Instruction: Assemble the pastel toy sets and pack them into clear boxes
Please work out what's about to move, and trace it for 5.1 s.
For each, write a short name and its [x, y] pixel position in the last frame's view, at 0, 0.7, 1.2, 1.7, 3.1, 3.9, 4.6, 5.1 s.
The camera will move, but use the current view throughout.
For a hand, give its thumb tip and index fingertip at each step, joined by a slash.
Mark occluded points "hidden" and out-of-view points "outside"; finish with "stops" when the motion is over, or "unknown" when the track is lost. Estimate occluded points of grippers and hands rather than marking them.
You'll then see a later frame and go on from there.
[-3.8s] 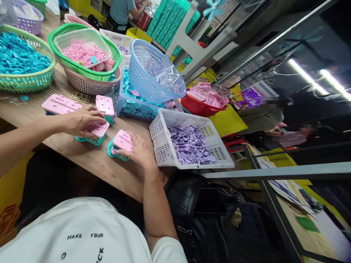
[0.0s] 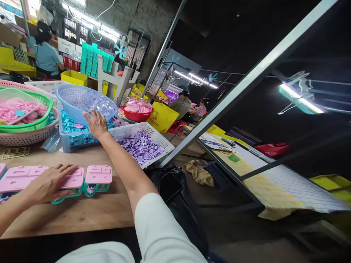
round blue basket of clear parts: [87, 103] [145, 122] [139, 134] stops
small teal plastic piece: hidden hidden hidden hidden hidden hidden [90, 208] [87, 215]
small teal plastic piece: hidden hidden hidden hidden hidden hidden [100, 203] [98, 214]
left hand: [72, 186]/[78, 167] [74, 186]/[81, 170] [83, 124]/[84, 121] [70, 111]/[71, 107] [82, 121]/[82, 120] [101, 137]/[99, 134] [97, 206]/[100, 199] [90, 212]/[96, 204]
right hand: [90, 121]/[83, 112] [139, 137]/[139, 138] [115, 128]/[122, 116] [88, 114]/[90, 112] [86, 113]/[85, 115] [107, 129]/[101, 130] [120, 199]/[114, 190] [113, 200]/[112, 192]

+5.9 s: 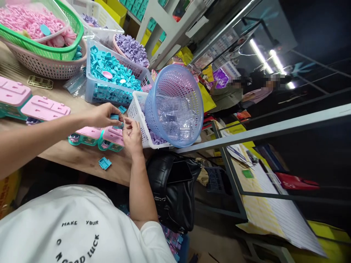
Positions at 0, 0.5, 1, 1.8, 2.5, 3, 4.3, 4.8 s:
small teal plastic piece: [122, 110] [122, 110] [122, 110] [105, 113] [81, 117] [79, 120] hidden hidden
small teal plastic piece: [114, 117] [112, 116] [111, 118] [90, 115] [67, 111] [67, 120] [39, 107] [41, 110]
left hand: [122, 127]/[120, 126] [120, 126]/[116, 124] [117, 127]/[112, 125] unknown
right hand: [124, 127]/[121, 123] [119, 126]/[117, 123] [118, 128]/[116, 124] [124, 126]/[124, 119] [83, 118]/[82, 113] [84, 124]/[80, 118] [43, 104]/[46, 110] [44, 105]/[47, 108]

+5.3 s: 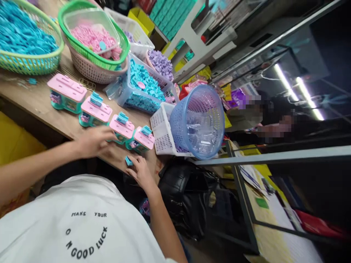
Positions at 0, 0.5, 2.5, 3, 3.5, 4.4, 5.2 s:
round blue basket of clear parts: [198, 122] [198, 122] [198, 122] [212, 114] [170, 58] [167, 61] [167, 61]
small teal plastic piece: [129, 161] [92, 101] [77, 74] stops
left hand: [113, 144]/[118, 141] [90, 105]/[93, 92] unknown
right hand: [128, 169]/[127, 160] [85, 112]/[88, 110] [197, 89]/[202, 79] [221, 140]/[229, 146] [175, 116]/[177, 116] [177, 126]/[175, 122] [179, 125]/[174, 123]

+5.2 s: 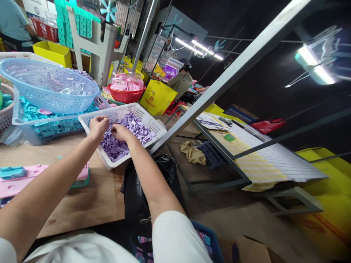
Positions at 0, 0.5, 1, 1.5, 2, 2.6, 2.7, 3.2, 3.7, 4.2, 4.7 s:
handful of small purple pieces: [106, 123] [106, 124] [106, 123] [108, 122] [55, 188] [76, 195] [76, 195] [68, 199] [65, 197] [34, 217] [15, 220]
small purple plastic piece: hidden hidden hidden [121, 120] [83, 160] [83, 166] [82, 166] [85, 166] [84, 166] [84, 172] [84, 172]
left hand: [109, 120]/[107, 119] [109, 118]/[107, 119] [111, 119]/[109, 120] [116, 118]/[111, 123] [67, 185]/[65, 187] [74, 195]/[76, 194] [74, 195]/[76, 195] [69, 196]/[70, 200] [69, 196]/[70, 199] [45, 197]/[49, 201] [16, 203]/[34, 197]
right hand: [113, 134]/[109, 134] [105, 144]/[103, 140] [113, 130]/[112, 129] [119, 118]/[120, 120] [82, 165]/[87, 159] [79, 164]/[86, 163] [79, 164]/[86, 163] [81, 164]/[86, 164] [82, 166]/[83, 166] [33, 222]/[32, 206] [41, 171]/[41, 175]

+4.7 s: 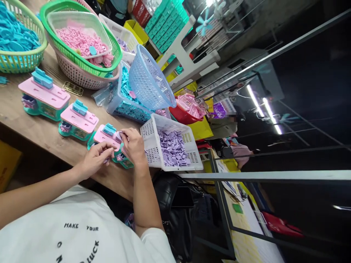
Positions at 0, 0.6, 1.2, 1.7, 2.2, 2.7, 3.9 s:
handful of small purple pieces: [106, 158] [98, 151] [88, 144] [88, 145] hidden hidden [52, 84]
small purple plastic piece: hidden hidden [94, 137] [94, 119] [91, 118] [91, 117] hidden
left hand: [116, 149]/[116, 150] [111, 150]/[116, 141] [97, 132]/[98, 139] [96, 142]/[95, 130] [91, 138]/[90, 125] [88, 135]/[91, 122] [48, 85]/[49, 80]
right hand: [121, 133]/[118, 135] [119, 134]/[116, 133] [96, 133]/[93, 136] [96, 111]/[95, 116] [93, 113]/[90, 117] [92, 117]/[94, 120] [49, 88]/[53, 81]

